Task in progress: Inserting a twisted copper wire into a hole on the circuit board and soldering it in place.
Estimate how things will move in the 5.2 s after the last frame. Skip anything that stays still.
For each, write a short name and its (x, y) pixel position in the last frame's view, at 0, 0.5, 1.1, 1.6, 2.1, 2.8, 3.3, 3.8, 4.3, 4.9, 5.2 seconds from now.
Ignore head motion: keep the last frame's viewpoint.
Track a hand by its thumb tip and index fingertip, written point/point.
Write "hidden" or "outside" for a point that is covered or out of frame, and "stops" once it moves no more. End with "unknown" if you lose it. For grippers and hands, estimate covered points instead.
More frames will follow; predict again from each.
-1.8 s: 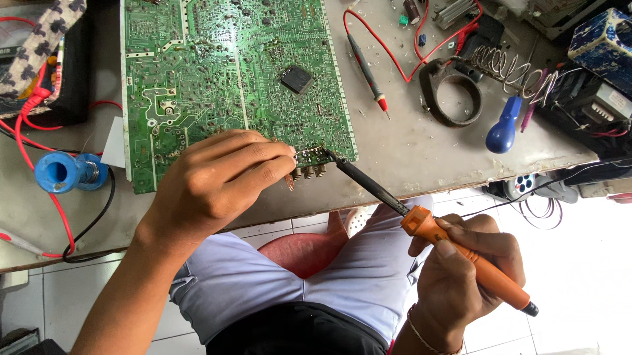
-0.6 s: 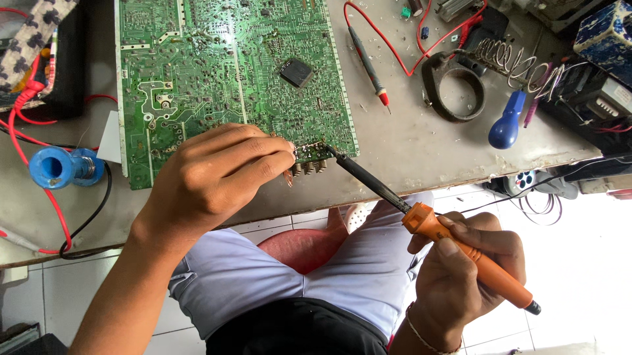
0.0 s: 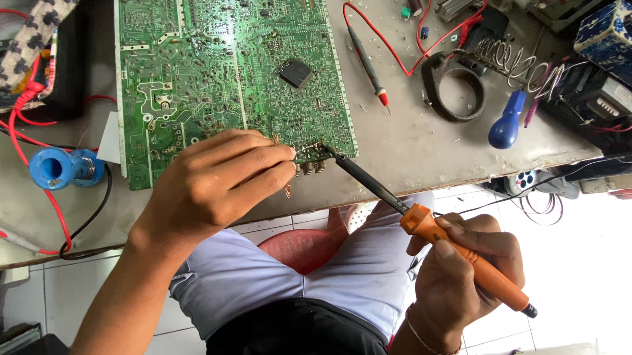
orange-handled soldering iron: (426, 226) (424, 227) (423, 226) (414, 236) (422, 231) (417, 234) (414, 232) (411, 235) (406, 241) stops
right hand: (446, 249)/(454, 247) (441, 255)/(449, 250) (445, 252)/(448, 246) (426, 266)/(438, 260) (437, 262)/(451, 254) (433, 264)/(445, 260) (429, 262)/(442, 257) (427, 265)/(438, 261) (420, 269)/(427, 268) (425, 269)/(433, 268) (419, 266)/(427, 264)

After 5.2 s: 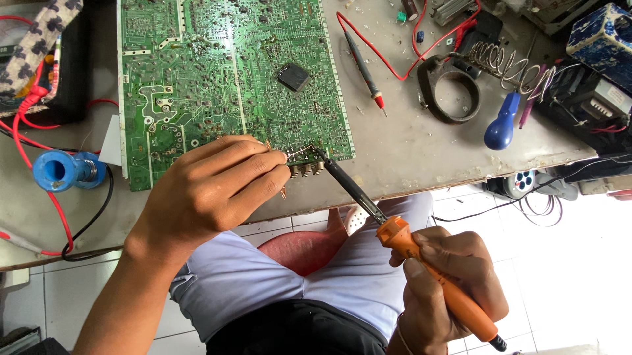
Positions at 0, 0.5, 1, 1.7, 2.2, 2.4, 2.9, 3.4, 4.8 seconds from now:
orange-handled soldering iron: (400, 240) (402, 237) (404, 237) (414, 231) (410, 231) (412, 227) (411, 233) (414, 232) (396, 248)
twisted copper wire: (278, 173) (285, 178) (303, 183) (329, 191) (328, 192) (327, 192) (328, 204) (325, 191) (282, 124)
left hand: (281, 167)/(277, 179) (287, 171)/(282, 184) (309, 191)/(310, 200) (323, 190)/(334, 184) (321, 195)/(329, 188) (318, 189)/(324, 189) (322, 201)/(327, 200) (315, 193)/(320, 188) (285, 134)/(277, 136)
right hand: (414, 266)/(422, 264) (416, 258)/(421, 261) (419, 260)/(428, 260) (429, 259)/(438, 252) (425, 258)/(435, 254) (426, 251)/(434, 247) (429, 264)/(437, 254) (434, 260)/(440, 255) (404, 269)/(415, 276)

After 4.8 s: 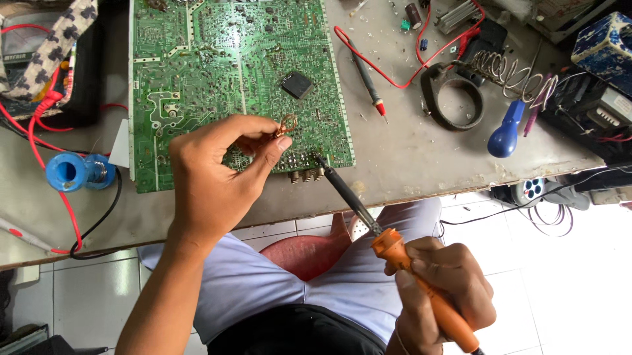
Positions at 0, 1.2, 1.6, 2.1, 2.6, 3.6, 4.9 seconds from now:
twisted copper wire: (283, 129) (288, 135) (288, 134) (294, 134) (306, 179) (311, 191) (313, 188)
left hand: (287, 140)/(278, 141) (289, 147)/(281, 150) (288, 146)/(282, 150) (293, 146)/(289, 146) (296, 172)/(298, 174) (302, 173)/(305, 186) (311, 179)/(304, 184)

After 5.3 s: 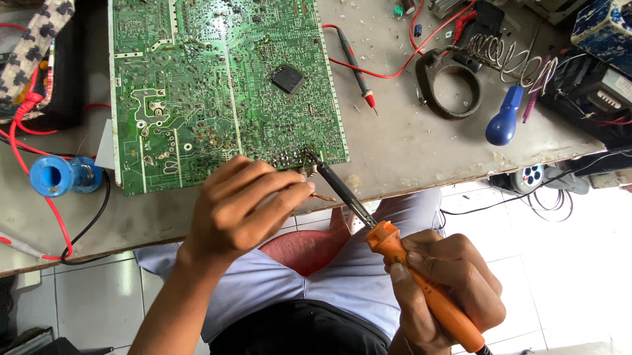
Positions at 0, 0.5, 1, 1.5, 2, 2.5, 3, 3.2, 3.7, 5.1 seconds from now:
twisted copper wire: (314, 194) (320, 198) (318, 200) (312, 201) (296, 202) (302, 189) (304, 192) (305, 193) (306, 194) (305, 199)
left hand: (307, 189)/(307, 192) (310, 196)/(312, 196) (307, 193)/(315, 200) (311, 205)/(312, 204) (295, 208)/(289, 203) (295, 192)/(295, 189) (297, 196)/(297, 193) (297, 197)/(299, 194) (298, 197)/(300, 194) (300, 200)/(298, 199)
right hand: (400, 267)/(414, 269) (405, 264)/(416, 267) (405, 262)/(420, 267) (405, 273)/(422, 277) (412, 273)/(428, 279) (413, 271)/(427, 278) (409, 275)/(424, 280) (408, 275)/(424, 281) (408, 274)/(422, 281) (391, 282)/(405, 283)

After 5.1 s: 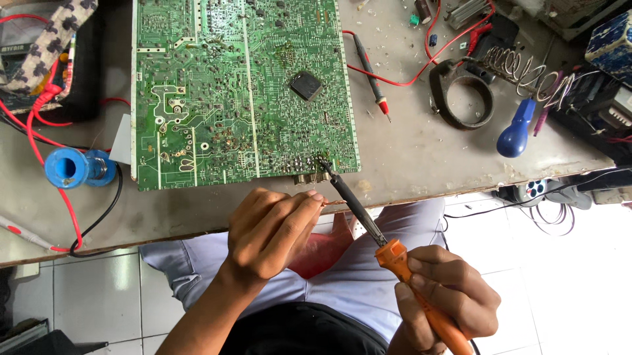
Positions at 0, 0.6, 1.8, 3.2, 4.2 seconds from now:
orange-handled soldering iron: (397, 262) (400, 260) (402, 258) (428, 261) (410, 262)
left hand: (317, 203)/(316, 202) (318, 209)/(326, 203) (316, 196)/(319, 201) (306, 191)/(318, 200) (311, 191)/(317, 194)
right hand: (404, 289)/(417, 291) (410, 287)/(424, 289) (411, 285)/(427, 287) (443, 286)/(458, 297) (421, 287)/(439, 289)

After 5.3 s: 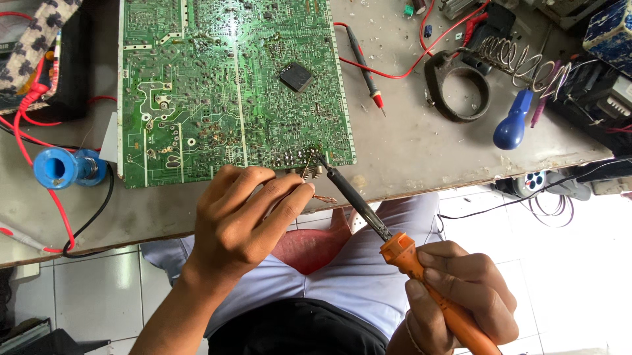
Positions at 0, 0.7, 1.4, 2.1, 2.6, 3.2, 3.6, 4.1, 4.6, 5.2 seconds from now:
twisted copper wire: (313, 194) (309, 193) (302, 200) stops
left hand: (301, 183)/(305, 191) (288, 179)/(301, 190) (281, 185)/(293, 199) (286, 176)/(291, 196) (286, 177)/(293, 198) (285, 180)/(293, 196) (286, 182)/(292, 199) (283, 181)/(293, 198) (287, 188)/(293, 196) (289, 185)/(293, 194)
right hand: (413, 283)/(433, 285) (410, 281)/(426, 285) (412, 280)/(427, 283) (407, 282)/(427, 287) (411, 285)/(433, 290) (412, 286)/(431, 291) (411, 286)/(427, 292) (404, 286)/(421, 291) stops

